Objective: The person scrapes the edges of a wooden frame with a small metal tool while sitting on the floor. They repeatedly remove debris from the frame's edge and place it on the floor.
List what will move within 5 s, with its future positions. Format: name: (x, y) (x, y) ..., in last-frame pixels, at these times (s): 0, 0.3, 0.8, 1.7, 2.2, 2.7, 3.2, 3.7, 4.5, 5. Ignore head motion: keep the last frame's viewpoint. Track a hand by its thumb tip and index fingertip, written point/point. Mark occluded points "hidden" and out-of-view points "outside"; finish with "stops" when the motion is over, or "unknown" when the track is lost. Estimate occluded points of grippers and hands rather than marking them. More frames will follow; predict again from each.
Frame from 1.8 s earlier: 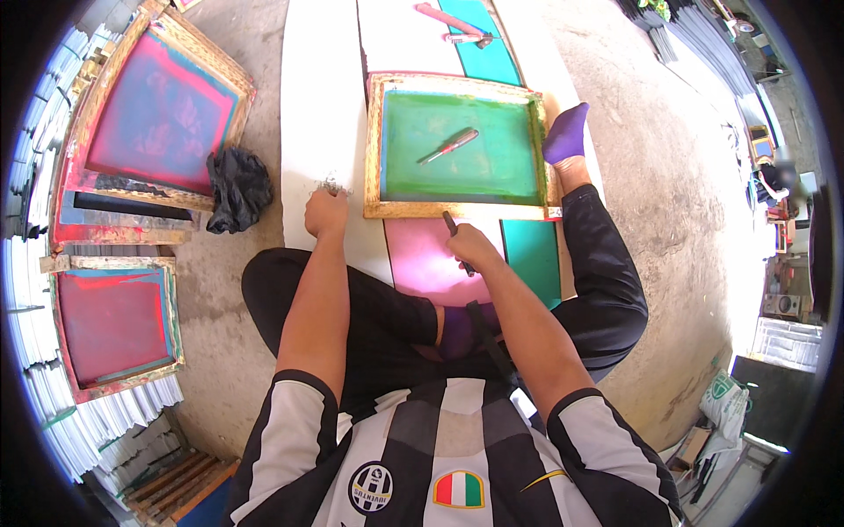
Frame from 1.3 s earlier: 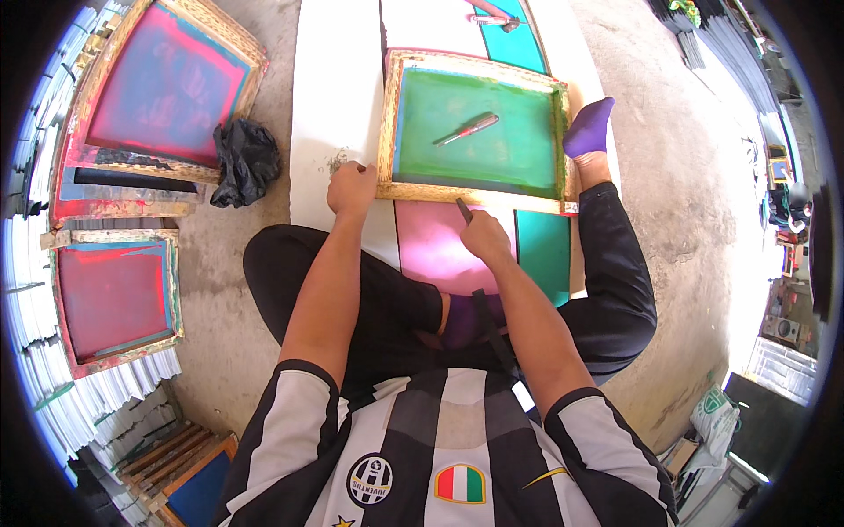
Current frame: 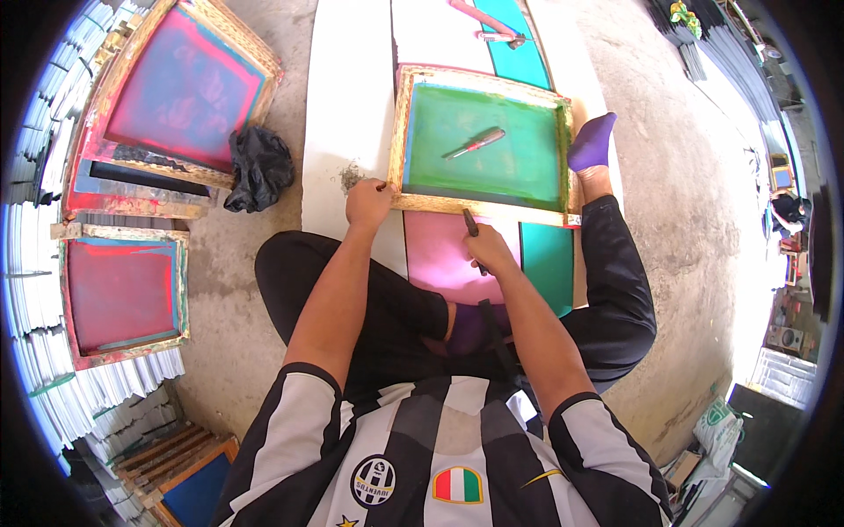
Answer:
dark metal pliers: (475, 236) (475, 234) (479, 231) (410, 233) (443, 244) (466, 249) stops
left hand: (394, 186)/(383, 188) (392, 189)/(382, 190) (388, 196)/(380, 195) (390, 205)/(388, 204) (373, 196)/(359, 196) (422, 246)/(398, 212) (432, 247)/(410, 213) (414, 228)/(414, 218) (412, 229)/(411, 222) (404, 229)/(401, 221)
right hand: (471, 241)/(470, 245) (472, 237)/(471, 244) (470, 232)/(469, 236) (396, 232)/(400, 240) (431, 242)/(430, 244) (456, 245)/(452, 243) stops

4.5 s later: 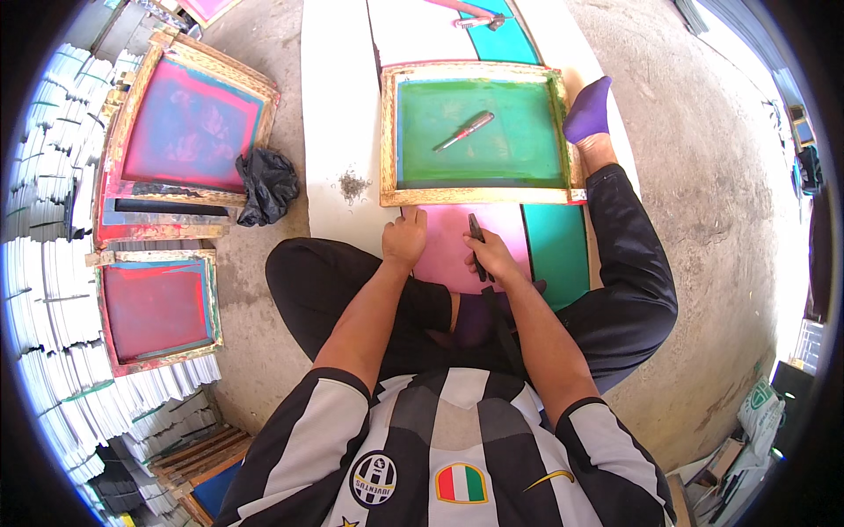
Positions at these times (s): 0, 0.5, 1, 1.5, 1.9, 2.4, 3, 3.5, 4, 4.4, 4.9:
dark metal pliers: (477, 241) (477, 240) (475, 241) (471, 241) (465, 229) (484, 224) (483, 221) (477, 224) (456, 232) (458, 232) (487, 221)
left hand: (418, 224)/(417, 218) (411, 225)/(407, 218) (420, 228)/(418, 224) (401, 220)/(397, 213) (343, 196)/(339, 196) (374, 190)/(370, 190) (386, 190)/(382, 193) (386, 191)/(381, 194) (433, 212)/(434, 203) (424, 202)/(422, 202) (364, 189)/(359, 191)
right hand: (467, 237)/(465, 237) (466, 238)/(465, 238) (465, 240)/(465, 239) (462, 243)/(460, 238) (457, 237)/(457, 233) (478, 229)/(481, 235) (480, 226)/(480, 233) (473, 230)/(473, 232) (450, 243)/(451, 242) (446, 234)/(450, 238) (480, 224)/(484, 232)

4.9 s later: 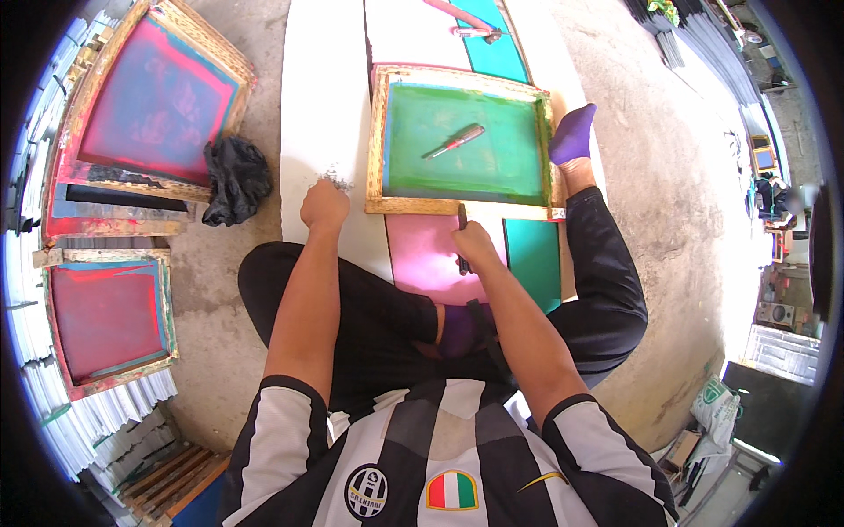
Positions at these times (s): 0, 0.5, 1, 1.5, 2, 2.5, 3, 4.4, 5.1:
dark metal pliers: (463, 232) (463, 232) (460, 232) (447, 240) (432, 242) (471, 229) (471, 228) (431, 245) (468, 230)
left hand: (338, 191)/(332, 193) (341, 190)/(331, 193) (363, 185)/(355, 191) (405, 207)/(404, 199) (406, 210)/(406, 206) (340, 183)/(334, 185) (342, 187)/(332, 189) (411, 213)/(410, 211) (351, 185)/(343, 188)
right hand: (457, 234)/(458, 242) (459, 236)/(459, 243) (458, 237)/(455, 240) (441, 249)/(442, 249) (424, 244)/(423, 243) (458, 229)/(462, 237) (465, 233)/(467, 238) (422, 248)/(422, 249) (461, 232)/(467, 240)

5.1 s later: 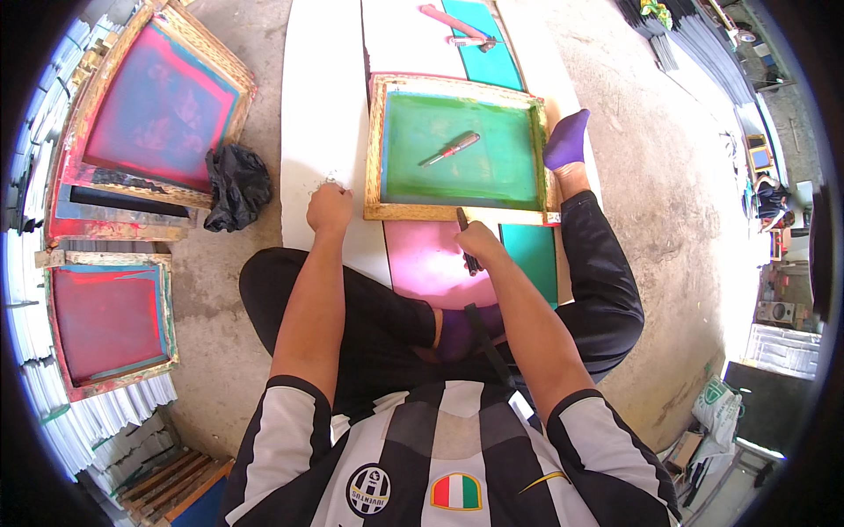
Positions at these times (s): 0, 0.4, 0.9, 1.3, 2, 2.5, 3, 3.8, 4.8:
dark metal pliers: (466, 236) (470, 235) (467, 233) (462, 236) (417, 238) (455, 239) (459, 235) (445, 243) (446, 245)
left hand: (351, 192)/(343, 195) (352, 192)/(343, 196) (349, 192)/(340, 196) (341, 189)/(331, 195) (399, 214)/(400, 206) (351, 189)/(347, 190) (343, 193)/(335, 194) (391, 202)/(387, 193) (344, 193)/(341, 193)
right hand: (458, 238)/(465, 246) (467, 236)/(469, 245) (463, 241)/(467, 237) (456, 240)/(454, 242) (410, 245)/(410, 247) (445, 243)/(445, 248) (455, 238)/(453, 244) (439, 249)/(439, 250) (441, 249)/(441, 253)

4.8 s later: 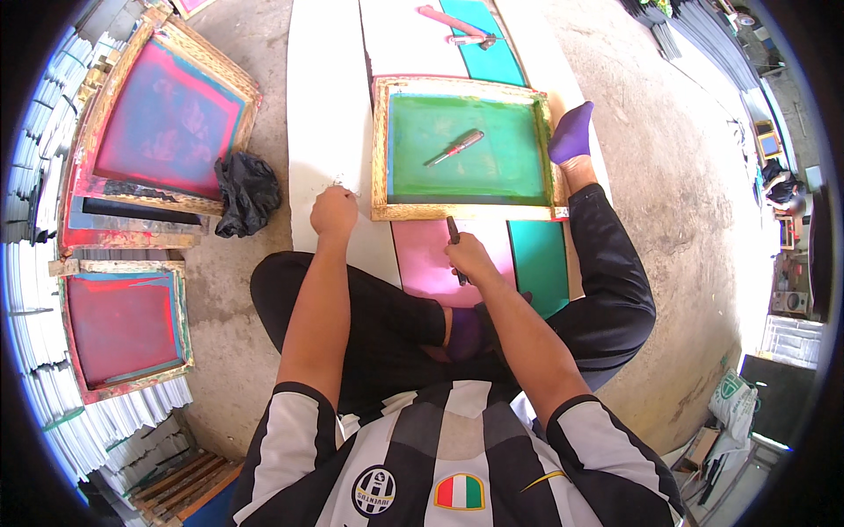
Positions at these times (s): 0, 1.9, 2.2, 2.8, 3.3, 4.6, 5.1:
dark metal pliers: (455, 244) (427, 246) (451, 245) (453, 240) (448, 242) (457, 242) (456, 238)
left hand: (352, 196)/(350, 196) (410, 220)/(408, 217) (379, 198)/(376, 196) (354, 198)/(351, 197) (353, 194)/(344, 199) (364, 197)/(361, 196) (358, 198)/(354, 197)
right hand: (451, 247)/(451, 252) (419, 252)/(419, 254) (440, 248)/(440, 253) (449, 244)/(450, 251) (440, 247)/(440, 251) (446, 246)/(446, 248) (451, 242)/(451, 250)

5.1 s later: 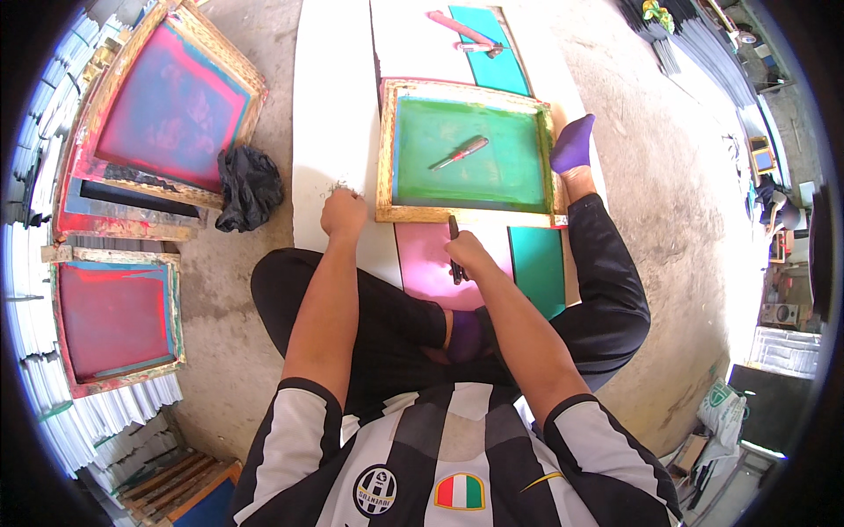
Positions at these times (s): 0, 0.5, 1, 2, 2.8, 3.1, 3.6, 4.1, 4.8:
dark metal pliers: (455, 242) (454, 242) (449, 244) (456, 245) (460, 240) (457, 241) (423, 242) (423, 239) (461, 239)
left hand: (360, 199)/(355, 197) (359, 199)/(352, 200) (357, 194)/(345, 199) (371, 196)/(367, 196) (349, 196)/(339, 200) (347, 190)/(339, 199) (384, 205)/(381, 196) (382, 205)/(379, 202) (361, 193)/(356, 194)
right hand: (450, 246)/(450, 254) (452, 248)/(452, 252) (444, 251)/(442, 250) (444, 242)/(445, 250) (459, 245)/(457, 249) (452, 248)/(450, 248) (417, 252)/(419, 250) (414, 242)/(414, 244) (455, 242)/(454, 250)

